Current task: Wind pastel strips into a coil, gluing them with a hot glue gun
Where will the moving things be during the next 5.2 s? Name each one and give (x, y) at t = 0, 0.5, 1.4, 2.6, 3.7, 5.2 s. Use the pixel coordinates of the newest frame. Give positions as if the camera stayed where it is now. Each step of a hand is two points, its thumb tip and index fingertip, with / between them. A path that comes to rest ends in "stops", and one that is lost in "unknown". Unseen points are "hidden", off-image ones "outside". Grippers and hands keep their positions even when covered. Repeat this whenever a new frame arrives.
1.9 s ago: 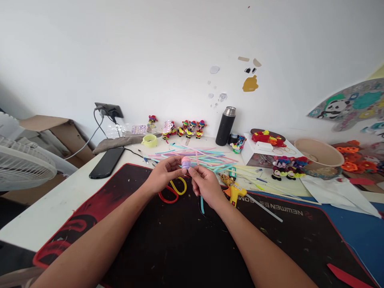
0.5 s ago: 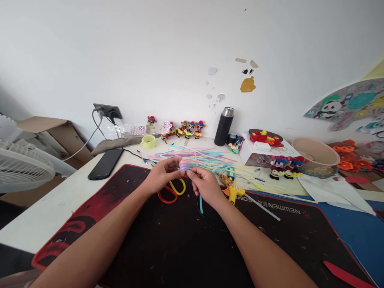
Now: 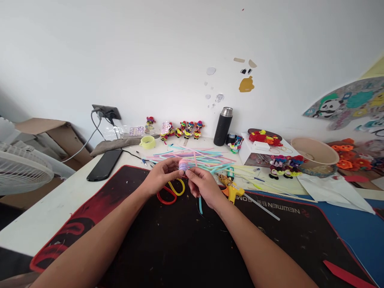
pastel pipe-cleaner coil: (183, 166) (187, 169) (187, 171) (183, 175) (185, 172) (186, 166)
left hand: (185, 172)/(185, 163) (189, 177)/(189, 164) (115, 168)/(104, 165) unknown

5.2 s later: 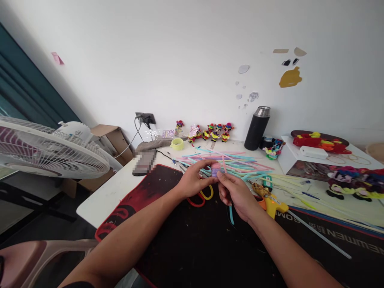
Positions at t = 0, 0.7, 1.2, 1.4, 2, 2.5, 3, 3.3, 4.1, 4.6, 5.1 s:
left hand: (219, 179)/(218, 163) (216, 173)/(215, 162) (217, 176)/(215, 164) (217, 176)/(215, 165) (217, 174)/(217, 164) (216, 176)/(212, 165) stops

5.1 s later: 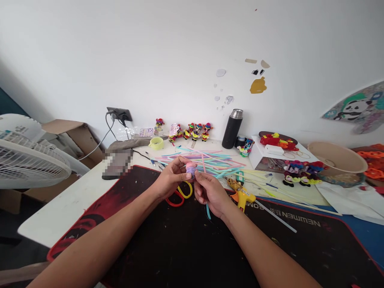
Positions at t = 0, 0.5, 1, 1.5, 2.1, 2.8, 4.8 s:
left hand: (193, 176)/(189, 164) (191, 173)/(188, 163) (193, 174)/(189, 164) (198, 179)/(193, 165) (196, 179)/(196, 161) (196, 179)/(196, 164) unknown
right hand: (194, 171)/(193, 183) (195, 170)/(191, 182) (196, 168)/(191, 182) (198, 167)/(196, 184) (198, 167)/(201, 184) stops

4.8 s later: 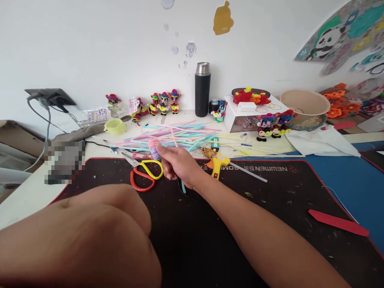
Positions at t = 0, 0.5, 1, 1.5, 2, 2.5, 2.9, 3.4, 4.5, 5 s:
right hand: (154, 141)/(165, 162) (153, 143)/(163, 162) (155, 141)/(164, 160) (158, 139)/(167, 158) (159, 139)/(167, 159) (156, 143)/(166, 158) stops

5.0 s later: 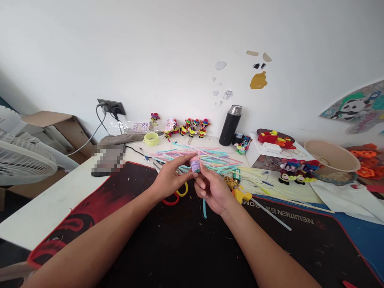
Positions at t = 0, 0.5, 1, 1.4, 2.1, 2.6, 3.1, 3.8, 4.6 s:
pastel pipe-cleaner coil: (196, 166) (193, 166) (193, 165) (191, 169) (189, 172) (190, 172) (190, 172) (189, 175) (191, 169)
left hand: (198, 173)/(197, 154) (197, 173)/(197, 156) (194, 166)/(197, 156) (191, 163)/(193, 160) (188, 168)/(193, 165) (189, 171)/(193, 166) (188, 170)/(192, 165) (189, 172)/(192, 170) (186, 166)/(192, 161)
right hand: (199, 163)/(199, 177) (196, 165)/(197, 179) (197, 164)/(202, 181) (192, 167)/(198, 182) (188, 171)/(190, 179) (188, 173)/(189, 180) (187, 173)/(189, 181) (185, 177)/(188, 184) (191, 170)/(192, 181)

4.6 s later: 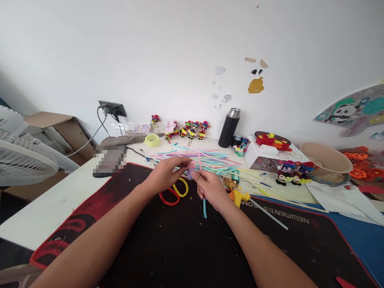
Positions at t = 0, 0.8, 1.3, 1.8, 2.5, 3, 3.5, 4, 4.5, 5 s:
left hand: (187, 167)/(192, 162) (187, 168)/(193, 163) (188, 167)/(192, 159) (187, 166)/(192, 158) (186, 167)/(193, 155) (186, 168)/(193, 155) (185, 168)/(193, 153) (195, 178)/(197, 157) (193, 176)/(197, 162) (193, 175)/(196, 159)
right hand: (191, 171)/(193, 181) (189, 172)/(192, 183) (196, 167)/(201, 181) (197, 167)/(198, 181) (195, 168)/(199, 181) (195, 168)/(202, 182) (195, 168)/(202, 182) (193, 168)/(195, 180) (191, 169)/(194, 180) (195, 166)/(197, 177)

